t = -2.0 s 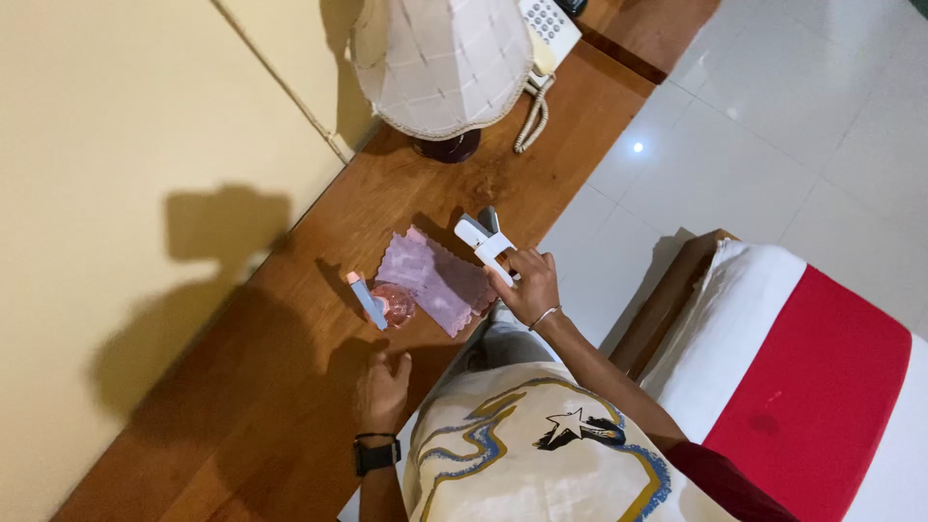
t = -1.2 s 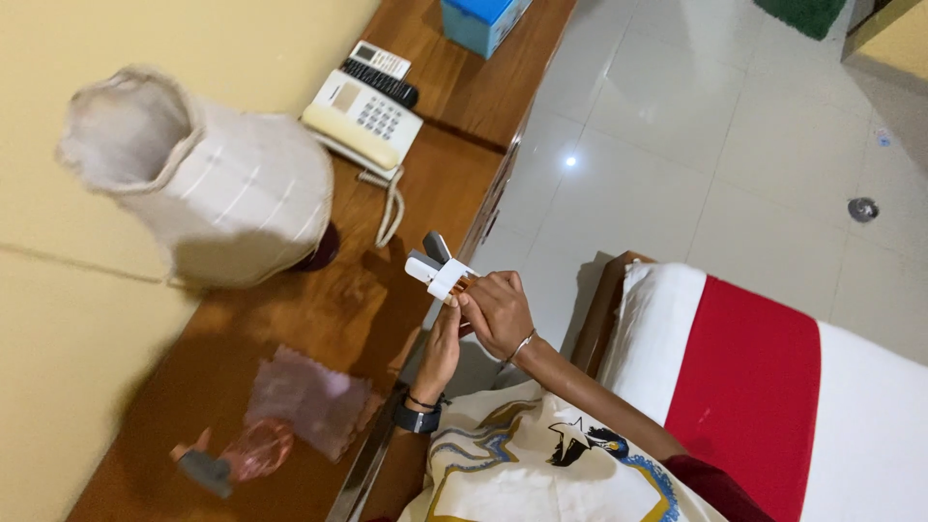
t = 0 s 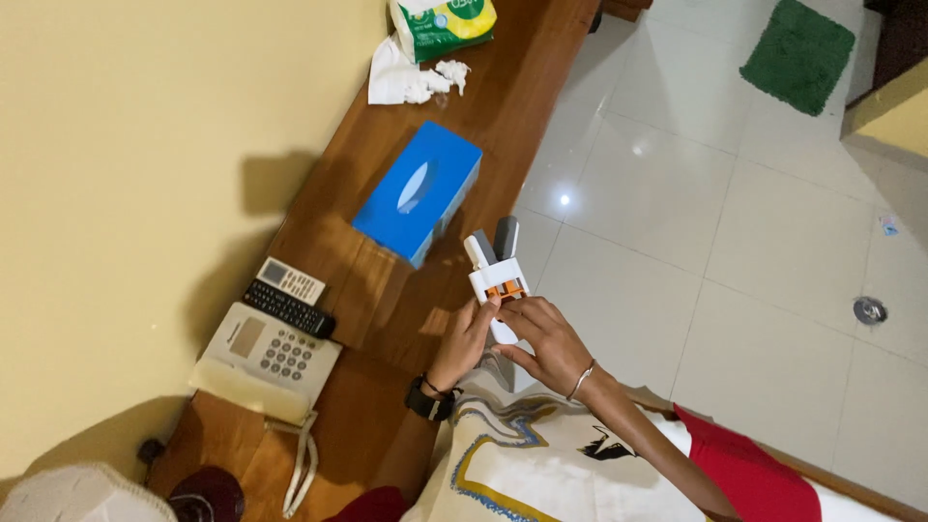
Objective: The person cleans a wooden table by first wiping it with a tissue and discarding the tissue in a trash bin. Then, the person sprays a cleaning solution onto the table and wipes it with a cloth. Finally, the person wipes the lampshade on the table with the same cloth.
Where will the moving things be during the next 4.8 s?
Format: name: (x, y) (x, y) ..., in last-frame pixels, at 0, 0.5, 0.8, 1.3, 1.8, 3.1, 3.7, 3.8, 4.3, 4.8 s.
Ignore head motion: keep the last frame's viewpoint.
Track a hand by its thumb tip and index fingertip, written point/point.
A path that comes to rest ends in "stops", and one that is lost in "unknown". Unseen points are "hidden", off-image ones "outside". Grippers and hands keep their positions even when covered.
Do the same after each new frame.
white, grey and orange gripper-like device: (499, 281) (531, 145) (550, 86) (551, 52) (535, 100) (413, 200) (380, 203) (387, 206) (469, 140) (470, 87)
blue tissue box: (418, 193) (440, 187) (453, 181) (517, 100) (517, 100) (381, 190) (347, 194) (349, 191) (352, 212) (352, 212)
green and yellow Paseo tissue pack: (444, 23) (444, 23) (444, 23) (444, 23) (444, 23) (444, 23) (444, 23) (444, 23) outside (465, 31)
left hand: (498, 299)/(508, 313) (502, 205)/(491, 182) (493, 182)/(483, 153) (561, 72)/(554, 78) (539, 109)/(536, 103) (417, 211)/(399, 204) (384, 212)/(377, 206) (389, 213)/(366, 211) (473, 149)/(466, 142) (472, 93)/(473, 93)
right hand: (496, 345)/(494, 312) (540, 200)/(533, 173) (578, 134)/(563, 112) (591, 86)/(574, 65) (572, 41)/(556, 33) (436, 178)/(375, 163) (402, 180)/(349, 173) (409, 181)/(356, 171) (482, 14)/outside (522, 50)/(487, 0)

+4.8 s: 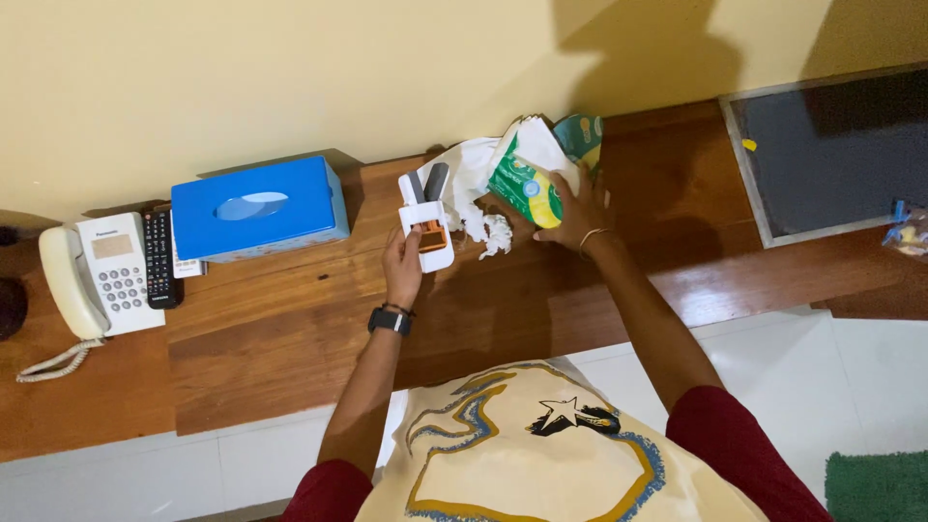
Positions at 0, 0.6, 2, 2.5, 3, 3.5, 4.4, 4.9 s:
white, grey and orange gripper-like device: (426, 223) (463, 185) (320, 286) (302, 286) (370, 251) (411, 235) (418, 249) (416, 245)
green and yellow Paseo tissue pack: (542, 171) (570, 171) (391, 160) (379, 178) (365, 175) stops
left hand: (418, 230)/(427, 230) (453, 187)/(456, 183) (317, 301)/(329, 290) (301, 300)/(315, 290) (370, 263)/(382, 254) (411, 250)/(421, 242) (417, 263)/(414, 231) (416, 259)/(410, 226)
right hand: (533, 239)/(550, 173) (586, 221)/(586, 186) (422, 193)/(400, 171) (402, 223)/(390, 185) (408, 220)/(416, 188) (416, 245)/(425, 237) (454, 225)/(451, 199) (453, 224)/(444, 210)

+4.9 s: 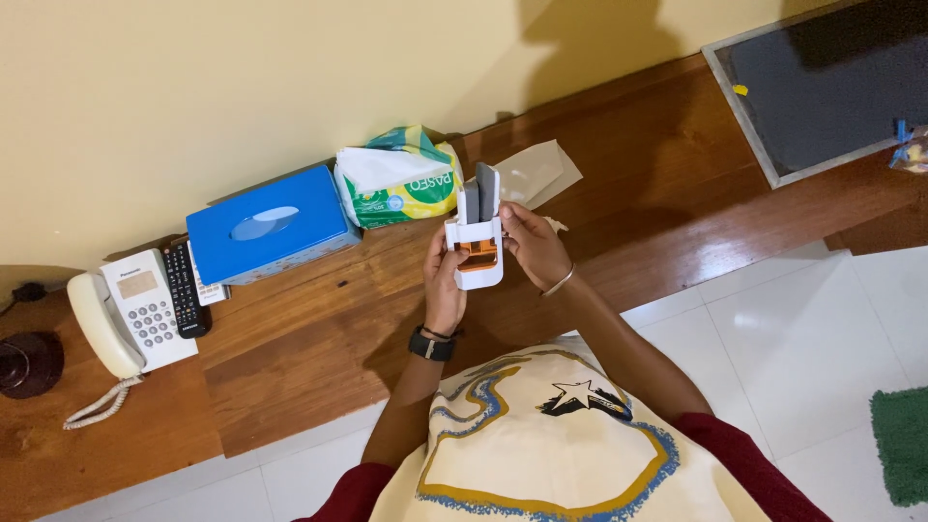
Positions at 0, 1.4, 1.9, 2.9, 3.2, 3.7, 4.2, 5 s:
white, grey and orange gripper-like device: (477, 236) (490, 157) (482, 156) (509, 126) stops
loose white tissues: (536, 177) (536, 177) (536, 177) (519, 193) (522, 199) (511, 208) (511, 210) (510, 226)
left hand: (468, 253)/(456, 220) (512, 220)/(501, 191) (509, 216)/(497, 185) (482, 205)/(482, 178) (478, 215)/(492, 189) (462, 238)/(475, 217) (460, 248)/(469, 222) (470, 272)/(475, 241)
right hand: (504, 210)/(490, 199) (495, 140)/(486, 142) (489, 135)/(475, 137) (521, 165)/(523, 181) (533, 219)/(525, 211) (508, 233)/(514, 211) (476, 226)/(493, 194) (499, 245)/(493, 220)

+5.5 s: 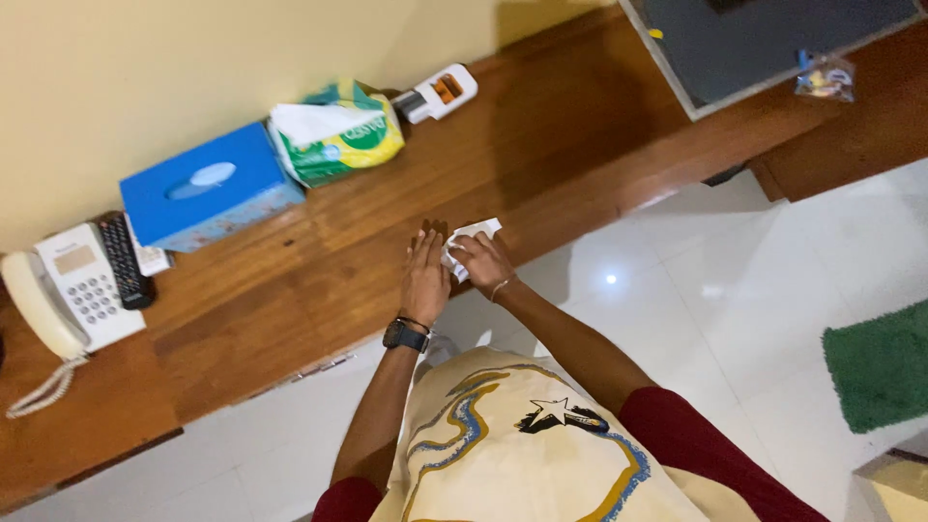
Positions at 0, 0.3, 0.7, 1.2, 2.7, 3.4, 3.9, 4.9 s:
loose white tissues: (471, 246) (505, 299) (572, 357) (554, 372) (602, 292) (499, 398) (559, 395) (822, 307)
left hand: (441, 268)/(440, 236) (487, 292)/(486, 264) (553, 325)/(555, 307) (539, 356)/(547, 330) (580, 283)/(551, 254) (477, 406)/(465, 374) (542, 391)/(536, 359) (799, 310)/(793, 297)
right hand: (457, 259)/(453, 255) (499, 291)/(491, 289) (556, 357)/(548, 331) (538, 367)/(538, 344) (612, 269)/(591, 249) (513, 408)/(490, 382) (584, 419)/(557, 388) (854, 339)/(870, 292)

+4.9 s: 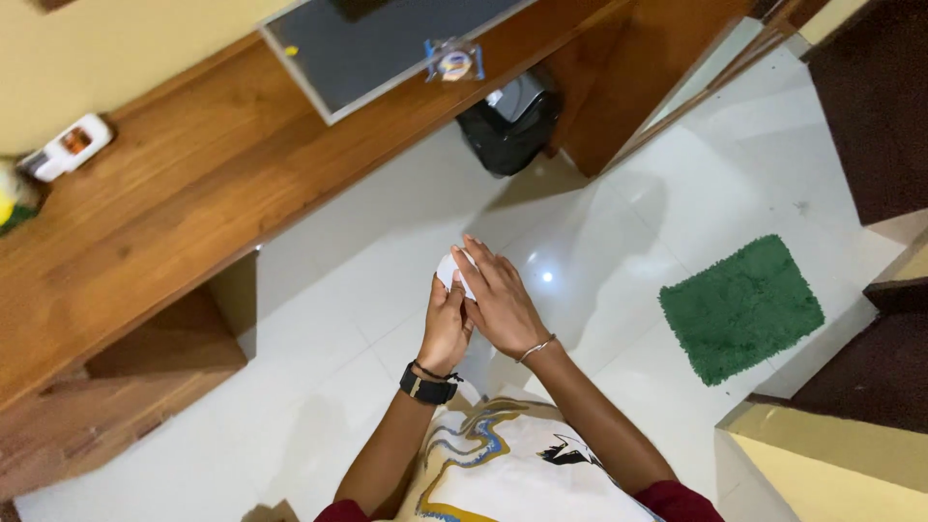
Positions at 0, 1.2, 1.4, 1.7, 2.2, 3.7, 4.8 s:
loose white tissues: (457, 273) (548, 101) (536, 97) (509, 101) (491, 122) (499, 162) (443, 101)
black trash bin with grey swing lid: (510, 122) (510, 122) (510, 122) (510, 122) (510, 122) (459, 99) (458, 107)
left hand: (453, 280)/(457, 268) (543, 116)/(535, 130) (529, 113)/(527, 129) (504, 114)/(503, 120) (483, 129)/(474, 123) (484, 132)/(462, 119) (480, 140)/(462, 137)
right hand: (469, 298)/(454, 248) (549, 130)/(534, 92) (538, 125)/(523, 90) (510, 134)/(498, 102) (481, 141)/(485, 127) (499, 167)/(494, 166) (444, 121)/(430, 106)

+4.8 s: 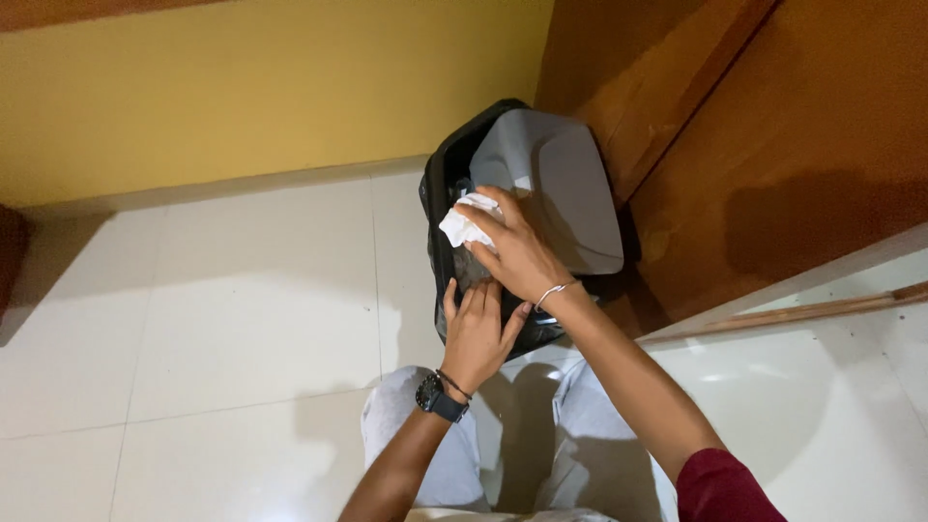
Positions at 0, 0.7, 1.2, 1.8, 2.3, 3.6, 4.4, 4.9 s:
loose white tissues: (471, 220) (454, 227) (459, 237) (451, 262) stops
black trash bin with grey swing lid: (522, 225) (515, 224) (515, 224) (495, 222) (496, 224) (499, 214) (485, 198) (494, 194)
left hand: (526, 306)/(502, 279) (468, 271)/(463, 240) (476, 260)/(479, 257) (500, 351)/(508, 326) (498, 357)/(506, 326) (494, 341)/(502, 309) (490, 322)/(496, 288) (500, 318)/(502, 282)
right hand: (475, 245)/(457, 212) (489, 249)/(479, 233) (552, 299)/(532, 285) (524, 341)/(507, 322) (523, 344)/(506, 326) (517, 320)/(502, 299) (517, 313)/(497, 278) (522, 328)/(506, 275)

